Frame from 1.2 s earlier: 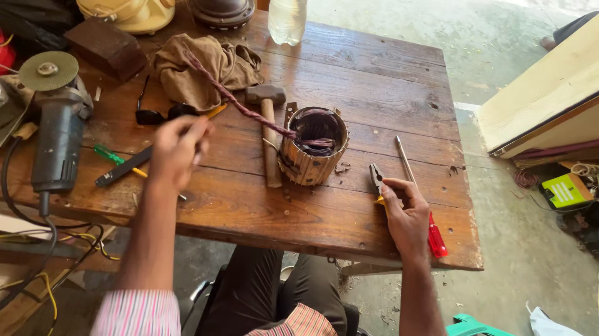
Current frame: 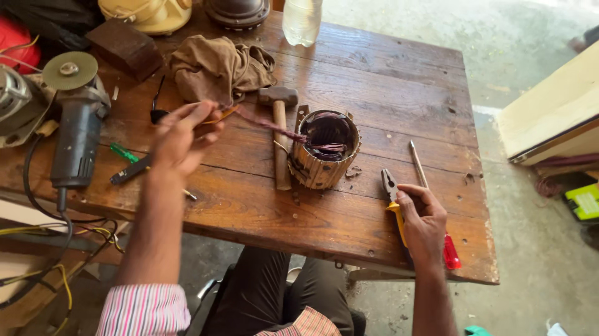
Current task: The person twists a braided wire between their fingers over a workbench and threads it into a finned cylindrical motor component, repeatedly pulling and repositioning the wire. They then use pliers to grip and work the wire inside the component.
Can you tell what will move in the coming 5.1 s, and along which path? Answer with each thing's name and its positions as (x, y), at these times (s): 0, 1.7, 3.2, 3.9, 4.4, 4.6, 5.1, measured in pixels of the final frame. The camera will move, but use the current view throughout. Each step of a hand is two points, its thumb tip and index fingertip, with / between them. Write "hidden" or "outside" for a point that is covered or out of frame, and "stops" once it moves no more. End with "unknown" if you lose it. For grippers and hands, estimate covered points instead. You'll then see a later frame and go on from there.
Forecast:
twisted copper wire bundle: (245, 117) (250, 123) (246, 94) (239, 103) (244, 98) (240, 101) (240, 112)
finned cylindrical motor stator: (325, 149) (325, 149) (344, 154) (339, 147) (343, 146) (339, 146) (339, 155)
left hand: (210, 103)/(215, 104) (207, 105)/(241, 121) (345, 148)/(341, 133) (341, 149)/(333, 130) (342, 143)/(335, 124) (336, 142)/(332, 127) (328, 138)/(329, 135)

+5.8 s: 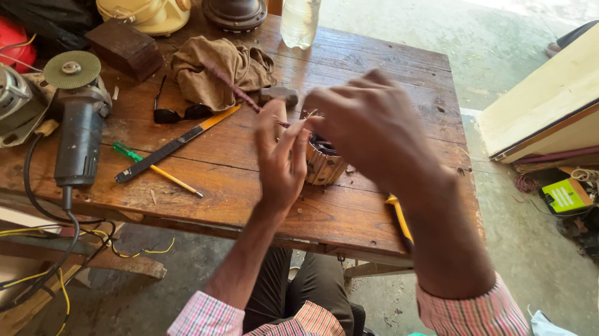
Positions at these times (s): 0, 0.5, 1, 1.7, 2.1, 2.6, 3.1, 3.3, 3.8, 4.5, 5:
twisted copper wire bundle: (249, 101) (257, 103) (258, 103) (280, 91) (348, 109) (345, 96) (353, 119) (358, 108) (382, 119) (383, 111) (376, 110)
finned cylindrical motor stator: (324, 157) (324, 157) (324, 157) (329, 152) (334, 151) (321, 149) (322, 161) (327, 157) (340, 157) (341, 161) (339, 153)
left hand: (300, 135)/(300, 126) (278, 112)/(282, 109) (270, 101)/(301, 105) (321, 130)/(292, 99) (326, 132)/(341, 111) (316, 127)/(328, 101) (323, 137)/(333, 122) (338, 121)/(346, 103) (347, 126)/(364, 116) (347, 127)/(373, 105) (350, 120)/(373, 109)
right hand: (301, 127)/(304, 110) (320, 117)/(321, 99) (320, 114)/(296, 98) (329, 117)/(340, 117) (336, 89)/(343, 87) (365, 146)/(362, 143) (363, 126)/(363, 133) (372, 139)/(378, 145) (395, 113)/(389, 125) (392, 113)/(371, 101) (387, 107)/(388, 95)

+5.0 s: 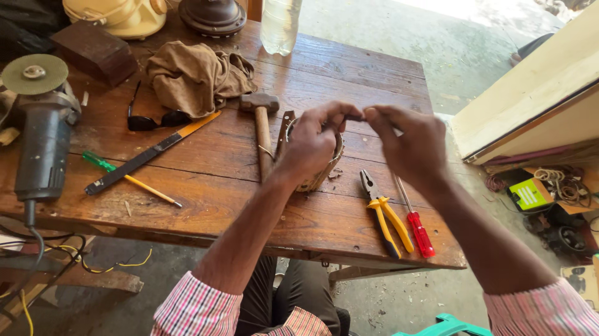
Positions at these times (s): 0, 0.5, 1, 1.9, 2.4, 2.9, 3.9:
twisted copper wire bundle: (360, 118) (365, 133) (368, 134) (375, 138) (373, 148) (372, 140) (369, 147)
finned cylindrical motor stator: (325, 161) (323, 172) (310, 159) (317, 162) (307, 156) stops
left hand: (335, 127)/(357, 116) (338, 137)/(362, 126) (340, 136)/(361, 129) (339, 138)/(363, 130) (341, 140)/(362, 137) (337, 139)/(358, 132) (339, 143)/(357, 137)
right hand: (370, 114)/(371, 102) (375, 137)/(377, 120) (385, 153)/(394, 129) (417, 162)/(424, 138) (403, 161)/(404, 173) (398, 163)/(423, 144) (397, 168)/(407, 155)

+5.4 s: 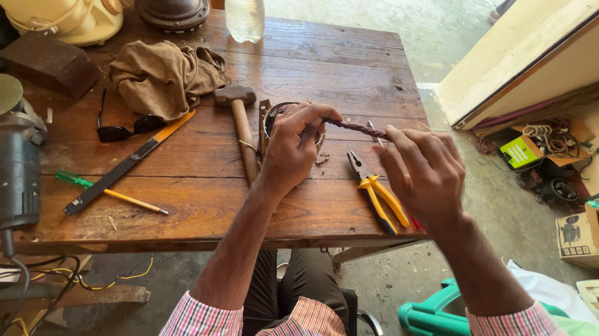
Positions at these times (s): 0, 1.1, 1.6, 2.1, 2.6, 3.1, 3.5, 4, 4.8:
twisted copper wire bundle: (350, 126) (349, 126) (349, 131) (350, 130) (262, 128) (223, 114) (200, 98) (200, 98) (207, 114)
finned cylindrical motor stator: (290, 138) (288, 138) (291, 139) (292, 135) (297, 139) (297, 139) (306, 149) (305, 162) (298, 177)
left hand: (321, 123)/(337, 117) (320, 123)/(338, 116) (321, 126)/(339, 120) (322, 125)/(338, 119) (256, 102)/(253, 85) (244, 122)/(215, 122) (320, 130)/(310, 140) (320, 127)/(312, 136) (275, 145)/(267, 147)
right hand: (390, 144)/(397, 129) (398, 146)/(389, 136) (397, 136)/(385, 139) (386, 143)/(393, 130) (388, 155)/(377, 152) (371, 170)/(374, 164) (373, 172)/(376, 168) (373, 181)/(375, 178) (371, 187)/(373, 184)

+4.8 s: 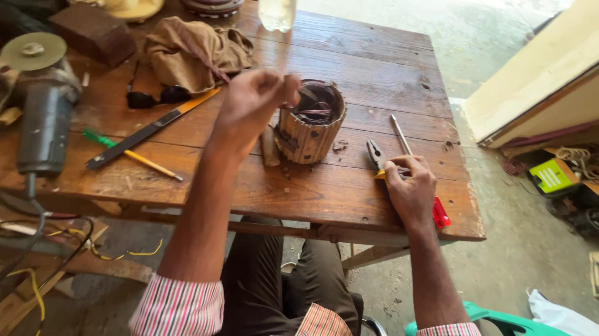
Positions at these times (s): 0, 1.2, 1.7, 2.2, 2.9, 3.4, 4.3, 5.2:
twisted copper wire bundle: (227, 80) (235, 65) (265, 45) (356, 53) (358, 90) (358, 87) (359, 87) (360, 93)
left hand: (291, 86)/(284, 96) (206, 21)/(225, 33) (284, 49)/(280, 46) (338, 47)/(345, 68) (346, 86)/(347, 97) (346, 82)/(348, 93) (351, 73)/(340, 99) (352, 71)/(342, 99)
right hand: (389, 161)/(392, 160) (387, 157)/(391, 156) (388, 158)/(391, 158) (389, 152)/(393, 143) (362, 93)/(362, 93) (375, 96)/(368, 71) (369, 90)/(371, 90) (364, 102)/(365, 90)

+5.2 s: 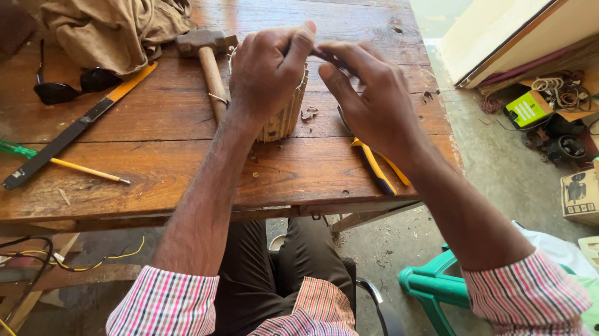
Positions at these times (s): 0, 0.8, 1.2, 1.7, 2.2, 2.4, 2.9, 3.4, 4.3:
twisted copper wire bundle: (320, 53) outside (161, 69) (149, 20) (149, 20) (142, 23) (159, 15) (159, 15) (155, 12)
finned cylindrical motor stator: (279, 110) (279, 110) (279, 110) (277, 99) (281, 95) (279, 93) (283, 77) (278, 94) (270, 86)
left hand: (306, 25)/(300, 64) (257, 12)/(253, 27) (176, 60)/(187, 86) (285, 65)/(285, 62) (297, 56)/(282, 65) (290, 55)/(283, 73) (295, 89)/(280, 92) (289, 66)/(279, 76) (225, 21)/(223, 33)
right hand: (324, 67)/(324, 50) (367, 119)/(379, 97) (365, 113)/(375, 98) (366, 117)/(377, 102) (369, 116)/(378, 102) (369, 116)/(378, 101) (369, 115)/(378, 100) (371, 114)/(387, 94) (369, 115)/(385, 95)

